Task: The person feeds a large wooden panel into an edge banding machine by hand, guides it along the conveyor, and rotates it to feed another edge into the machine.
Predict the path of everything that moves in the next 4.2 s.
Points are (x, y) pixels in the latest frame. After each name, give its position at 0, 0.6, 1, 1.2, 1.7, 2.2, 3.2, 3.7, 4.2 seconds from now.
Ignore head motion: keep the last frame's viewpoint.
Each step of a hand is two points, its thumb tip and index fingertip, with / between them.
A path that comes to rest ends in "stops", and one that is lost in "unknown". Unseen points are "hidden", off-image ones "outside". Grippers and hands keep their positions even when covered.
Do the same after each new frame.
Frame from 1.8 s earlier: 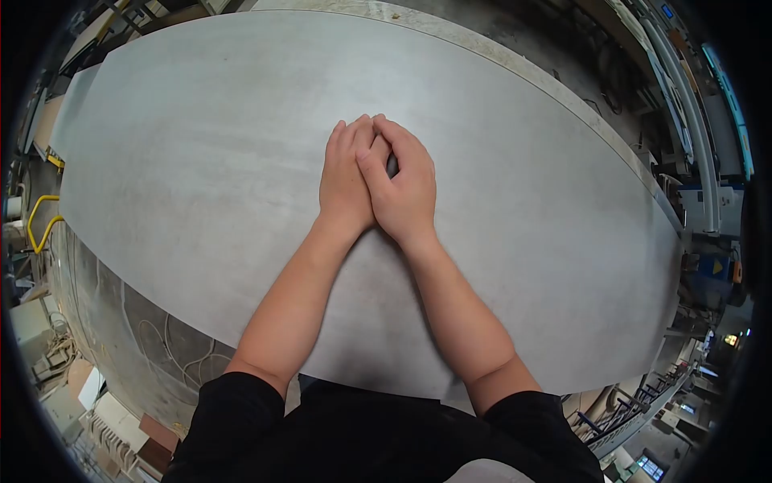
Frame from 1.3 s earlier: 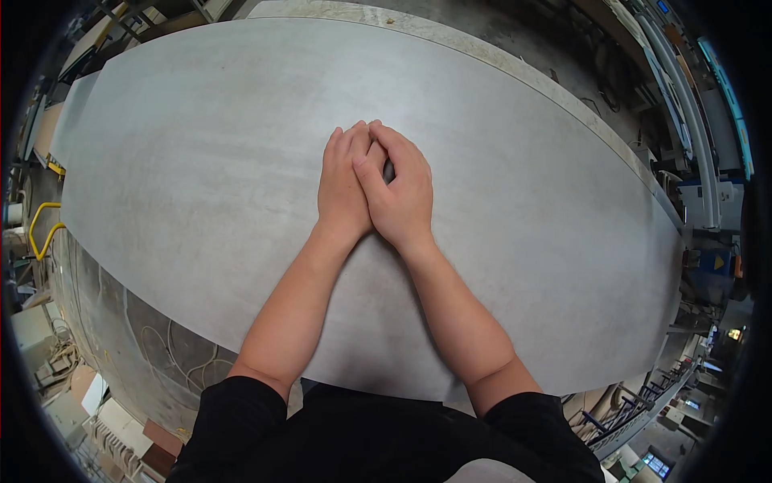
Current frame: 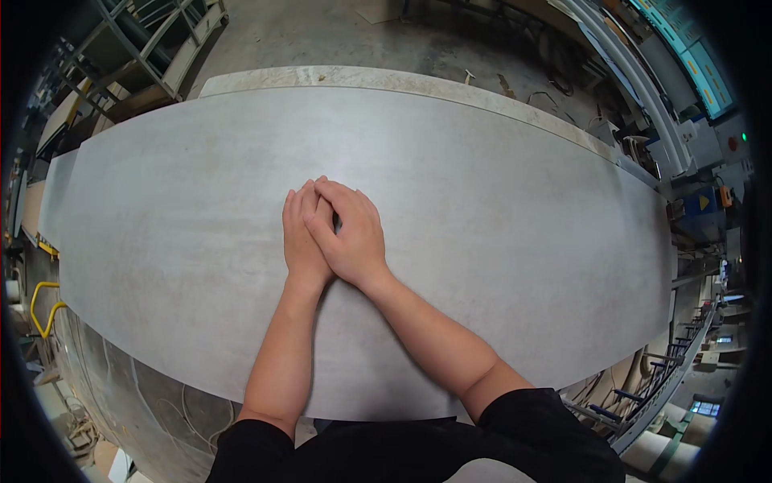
left hand: (339, 210)/(330, 185) (346, 213)/(332, 187) (345, 213)/(333, 188) (357, 219)/(340, 194) (360, 222)/(345, 200) (361, 223)/(347, 200) (357, 220)/(345, 199) (366, 223)/(356, 201) (372, 233)/(364, 213)
right hand: (313, 214)/(322, 187) (315, 215)/(325, 186) (322, 208)/(325, 184) (456, 220)/(437, 151) (636, 408)/(649, 315) (643, 379)/(630, 229) (643, 343)/(598, 185) (436, 293)/(458, 258) (431, 419)/(451, 405)

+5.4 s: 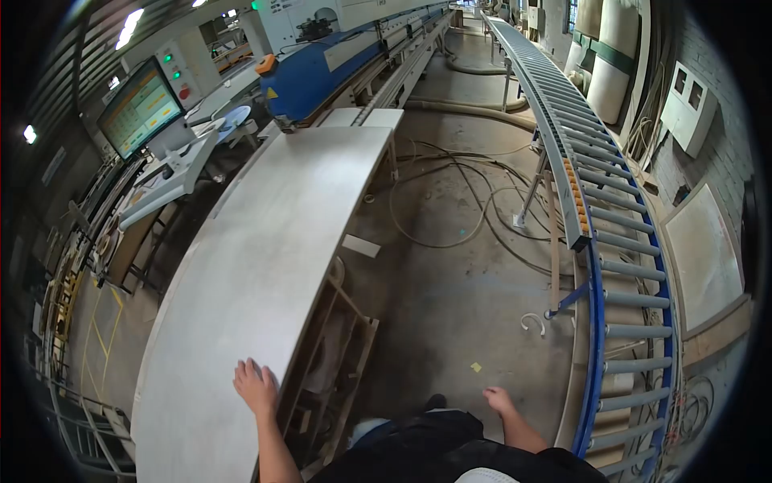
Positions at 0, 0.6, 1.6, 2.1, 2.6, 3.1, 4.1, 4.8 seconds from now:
left hand: (264, 371)/(248, 361) (309, 299)/(287, 288) (374, 179)/(356, 159) (376, 172)/(353, 153) (376, 169)/(355, 156) (341, 242)/(313, 226) (340, 240)/(313, 222) (341, 242)/(313, 230)
right hand: (482, 391)/(485, 388) (513, 310)/(511, 310) (558, 173)/(569, 156) (557, 159)/(564, 142) (494, 132)/(492, 126) (449, 199)/(442, 192) (398, 188)/(392, 184) (354, 146)/(353, 142)

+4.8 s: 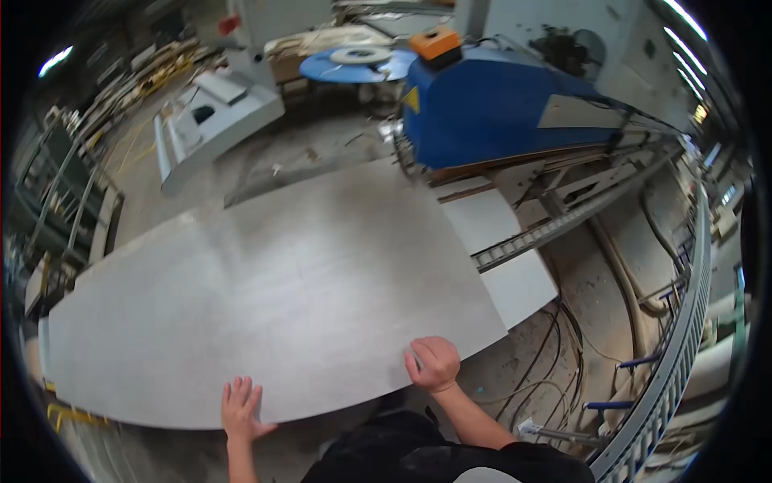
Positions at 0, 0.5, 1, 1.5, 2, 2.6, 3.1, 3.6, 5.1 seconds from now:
large light grey wooden panel: (175, 316) (175, 316) (175, 316) (175, 316) (175, 316) (175, 316) (175, 316) (175, 316) (138, 338)
left hand: (274, 422)/(257, 388) (302, 417)/(269, 383) (301, 415)/(273, 379) (299, 419)/(271, 385) (244, 456)/(222, 439) outside (129, 454)/(125, 450) (86, 412)/(89, 410) unknown
right hand: (409, 352)/(415, 346) (431, 355)/(432, 350) (452, 337)/(452, 331) (409, 363)/(412, 347) (288, 426)/(279, 407) (179, 436)/(163, 417) (133, 426)/(120, 410) (123, 422)/(115, 402) (159, 415)/(180, 427)

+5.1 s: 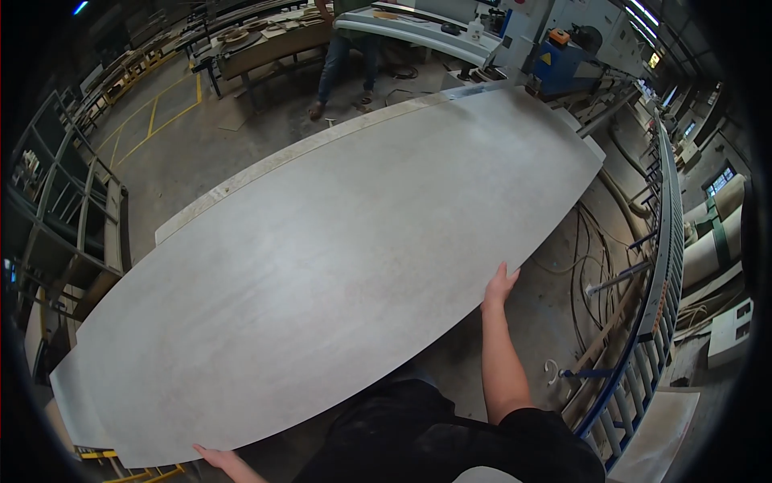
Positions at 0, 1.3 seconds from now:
large light grey wooden panel: (320, 263) (299, 274)

